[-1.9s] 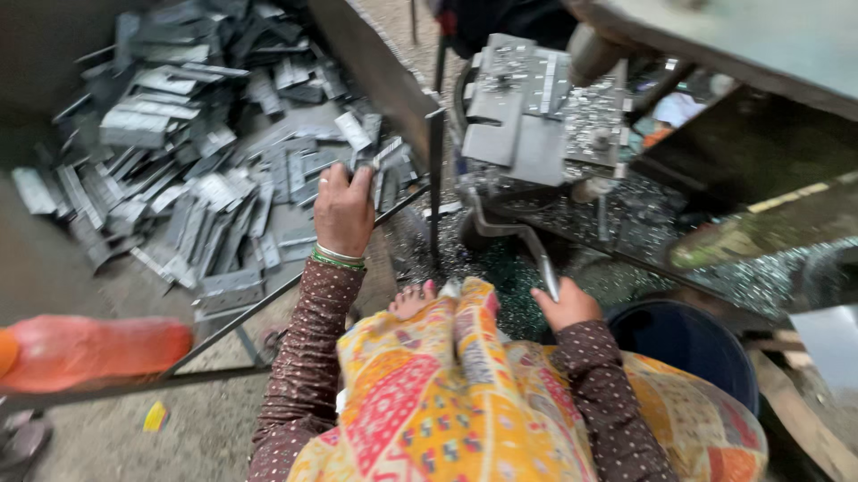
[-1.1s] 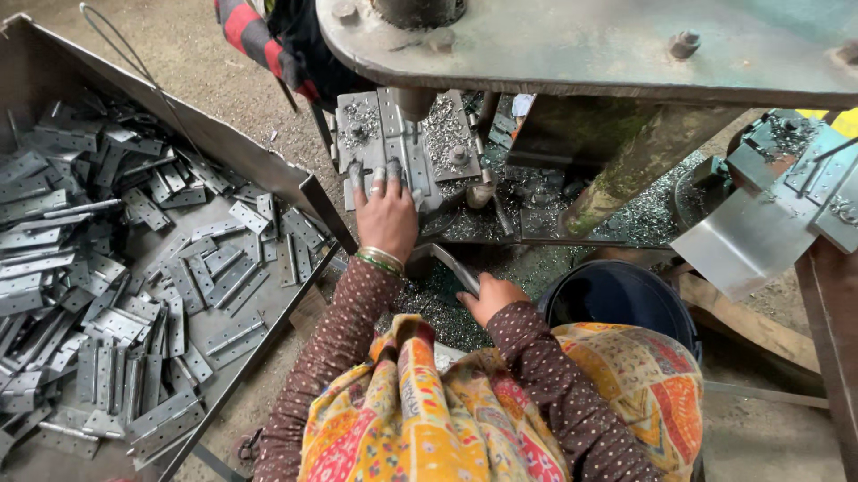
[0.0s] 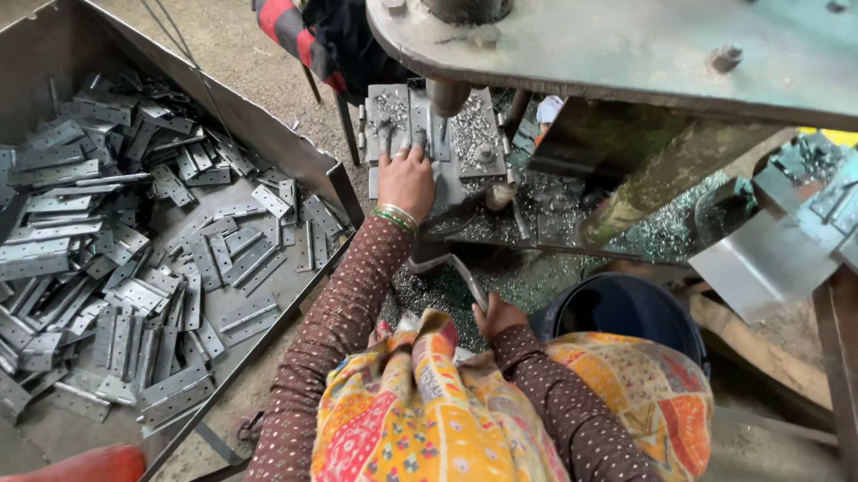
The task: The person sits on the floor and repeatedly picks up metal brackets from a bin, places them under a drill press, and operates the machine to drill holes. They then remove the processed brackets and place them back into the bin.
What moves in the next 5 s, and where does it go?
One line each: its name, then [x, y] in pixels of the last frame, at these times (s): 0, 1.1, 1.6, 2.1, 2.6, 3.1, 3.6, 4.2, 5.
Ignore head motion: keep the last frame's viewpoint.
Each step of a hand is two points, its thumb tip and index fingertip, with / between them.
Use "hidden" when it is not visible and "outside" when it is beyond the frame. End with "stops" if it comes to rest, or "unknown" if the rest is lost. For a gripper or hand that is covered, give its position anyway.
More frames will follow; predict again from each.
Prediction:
bent metal lever handle: [463, 272] [478, 269] [475, 265] [472, 274] [468, 274] [466, 279] [466, 276] [477, 269] [476, 259]
steel hinge bracket: [432, 131] [468, 219] [424, 173] [439, 165] [436, 159] [431, 149] [428, 133] [426, 115] [426, 115]
left hand: [427, 169]/[424, 165] [455, 233]/[451, 224] [424, 197]/[406, 174] [438, 185]/[428, 164] [438, 191]/[429, 178] [441, 177]/[429, 175] [430, 173]/[423, 166] [432, 192]/[429, 191] [190, 296]/[190, 288]
right hand: [472, 300]/[489, 295] [480, 299]/[505, 296] [480, 300]/[503, 293] [480, 303]/[498, 297] [474, 301]/[491, 294] [472, 303]/[490, 296] [473, 301]/[491, 296] [476, 306]/[496, 306] [483, 296]/[506, 289]

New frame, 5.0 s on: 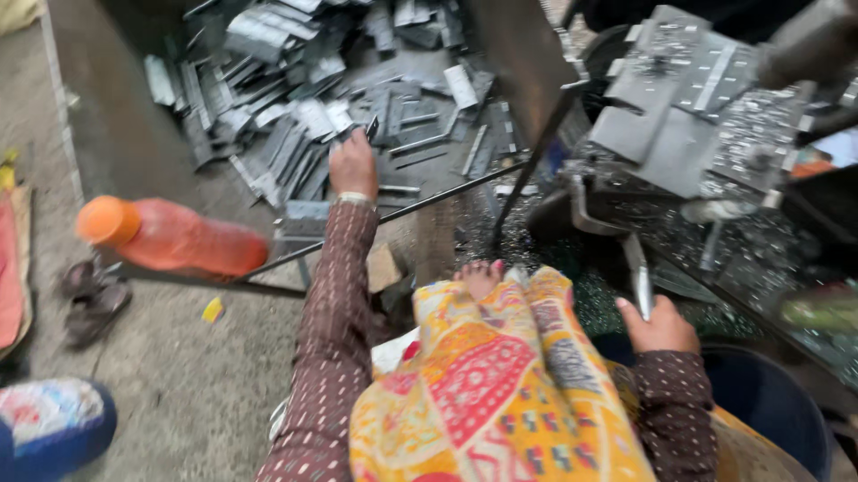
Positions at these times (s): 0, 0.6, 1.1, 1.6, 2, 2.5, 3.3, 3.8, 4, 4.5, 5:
bent metal lever handle: [635, 261] [631, 269] [619, 272] [607, 275] [614, 268] [610, 271] [628, 269] [634, 274] [635, 274] [623, 269] [615, 267]
steel hinge bracket: [715, 76] [715, 76] [715, 76] [723, 73] [723, 47] hidden hidden hidden hidden hidden hidden
steel hinge bracket: [354, 131] [663, 150] [675, 138] [672, 139] [680, 114] [684, 91] [685, 114] [688, 153] [647, 138] [663, 136] [673, 119]
left hand: [359, 143]/[361, 136] [648, 194]/[647, 153] [654, 176]/[656, 152] [646, 187]/[653, 162] [658, 157]/[654, 148] [663, 140]/[659, 131] [663, 163]/[657, 152] [700, 188]/[692, 181] [663, 184]/[672, 154] [676, 175]/[674, 134] [669, 162]/[655, 149]
right hand: [621, 301]/[646, 308] [613, 306]/[640, 313] [606, 304]/[629, 307] [599, 300]/[622, 303] [604, 302]/[627, 313] [600, 305]/[625, 308] [614, 305]/[639, 314] [620, 303]/[646, 316] [621, 304]/[647, 316] [612, 305]/[636, 314] [604, 306]/[622, 315]

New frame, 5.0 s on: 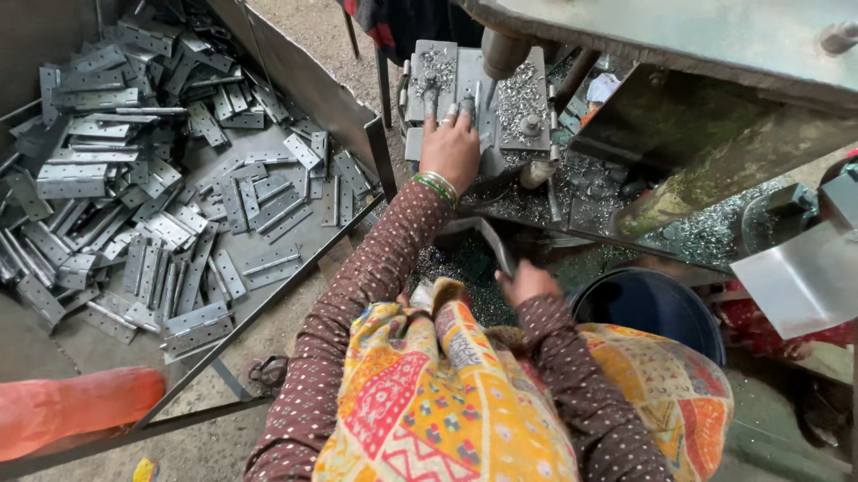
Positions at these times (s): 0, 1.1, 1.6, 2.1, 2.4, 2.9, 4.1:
bent metal lever handle: [495, 242] [500, 243] [507, 225] [504, 225] [504, 225] [510, 235] [494, 252]
steel hinge bracket: [476, 110] [474, 67] stops
steel hinge bracket: hidden hidden hidden [180, 263] [231, 248] [250, 243] [479, 131]
left hand: [479, 145]/[467, 139] [484, 131]/[483, 123] [226, 254]/[171, 254] [215, 287]/[181, 275] [247, 276]/[208, 256] [236, 270]/[237, 262] [474, 161]/[467, 142]
right hand: [500, 279]/[518, 279] [500, 278]/[519, 275] [509, 266]/[537, 269] [508, 266]/[534, 264] [508, 266]/[536, 265] [509, 271]/[533, 269] [501, 282]/[522, 280]

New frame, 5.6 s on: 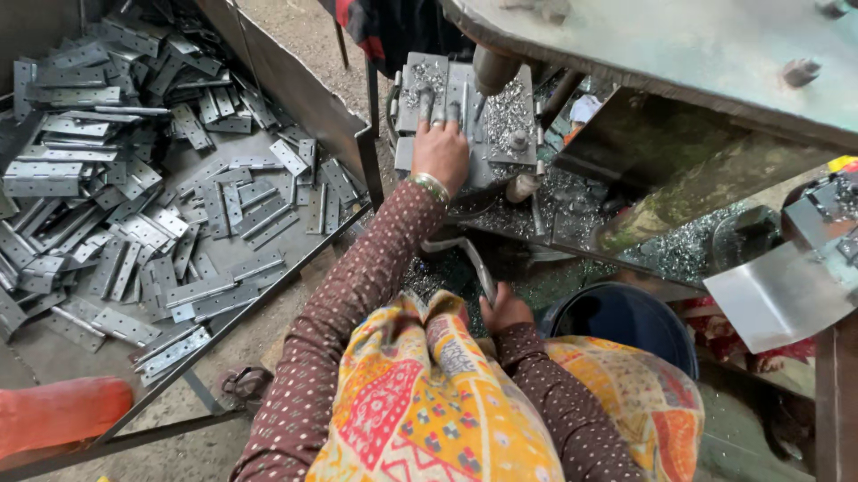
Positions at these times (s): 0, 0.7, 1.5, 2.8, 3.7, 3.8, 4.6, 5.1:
bent metal lever handle: [479, 264] [485, 259] [490, 254] [481, 264] [483, 265] [482, 262] [495, 239] [497, 244]
steel hinge bracket: [464, 104] [472, 101] [458, 144] [465, 116] [471, 112] [468, 110] [473, 92] [473, 92]
left hand: [462, 148]/[455, 141] [466, 142]/[464, 139] [476, 169]/[468, 139] [463, 168]/[459, 158] [462, 158]/[455, 154] [460, 158]/[457, 156] [271, 185]/[238, 176] [254, 207]/[233, 188]
right hand: [481, 292]/[502, 290] [488, 291]/[508, 288] [490, 284]/[513, 285] [480, 288]/[500, 285] [477, 295]/[497, 290] [485, 294]/[505, 291] [498, 277]/[521, 280] [499, 279]/[520, 282]

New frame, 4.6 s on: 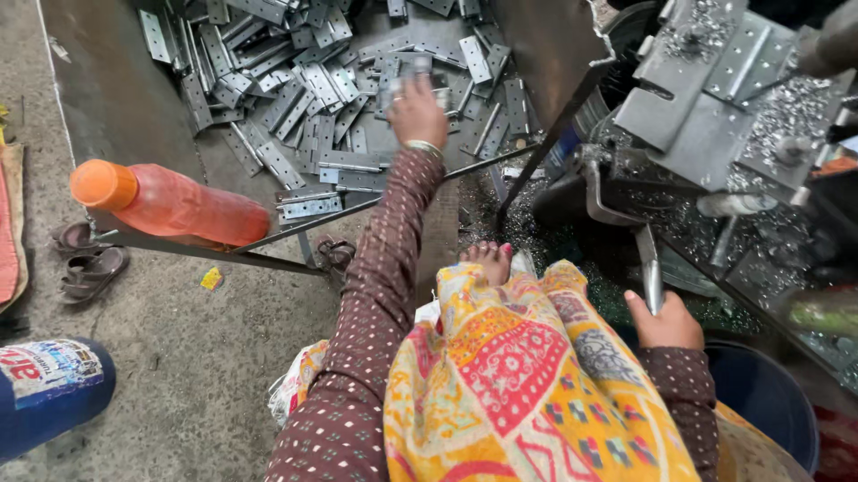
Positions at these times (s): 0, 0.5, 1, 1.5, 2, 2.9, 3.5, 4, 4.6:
bent metal lever handle: [648, 252] [647, 257] [637, 265] [637, 266] [619, 266] [619, 269] [618, 265] [640, 274] [637, 271]
steel hinge bracket: hidden [425, 101] [661, 85] [724, 161] [739, 129] [748, 97] [761, 65] [756, 216] [733, 177]
left hand: [443, 93]/[416, 71] [414, 109]/[404, 81] [617, 85]/[629, 43] [677, 191]/[685, 152] [676, 175]/[682, 151] [684, 140]/[683, 128] [694, 120]/[685, 124] [688, 218]/[696, 202] [682, 203]/[684, 155]
right hand: [630, 292]/[651, 307] [629, 295]/[649, 309] [618, 301]/[643, 314] [620, 302]/[648, 316] [602, 299]/[620, 308] [603, 294]/[625, 303] [600, 298]/[620, 306] [622, 299]/[644, 313] [620, 296]/[645, 310]

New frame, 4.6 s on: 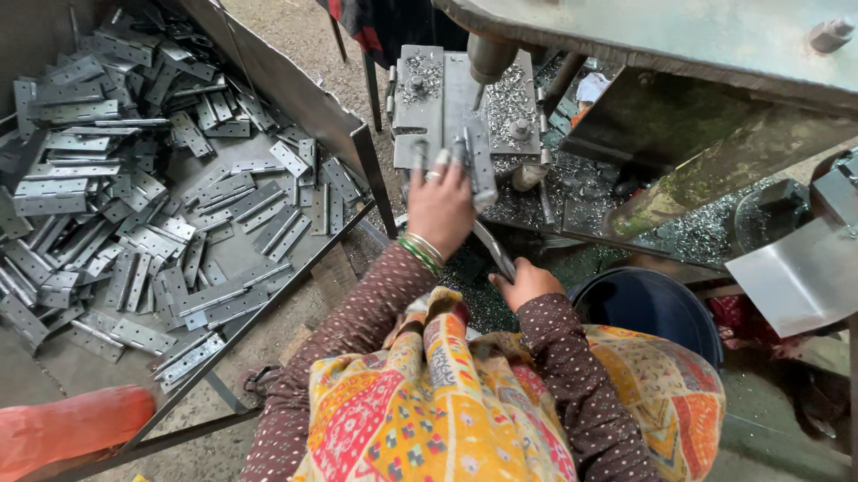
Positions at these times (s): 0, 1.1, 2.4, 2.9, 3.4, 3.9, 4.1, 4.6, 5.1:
bent metal lever handle: [493, 249] [490, 243] [497, 241] [505, 234] [504, 232] [505, 236] [504, 235] [497, 245] [492, 239]
steel hinge bracket: [476, 158] [461, 125] [462, 76] stops
steel hinge bracket: [286, 234] [286, 234] [286, 234] [286, 234] [286, 234] [286, 234] [287, 227] [356, 114] [472, 152]
left hand: [476, 186]/[457, 152] [455, 159]/[451, 142] [461, 139]/[460, 132] [258, 192]/[259, 166] [272, 216]/[249, 180] [293, 225]/[271, 203] [303, 243]/[289, 225] [363, 167]/[364, 132] [485, 185]/[460, 157]
right hand: [492, 276]/[518, 275] [497, 280]/[518, 276] [495, 281]/[514, 280] [507, 273]/[530, 272] [509, 271]/[532, 270] [507, 272]/[531, 270] [506, 272]/[532, 272] [499, 278]/[523, 276] [490, 272]/[520, 270]

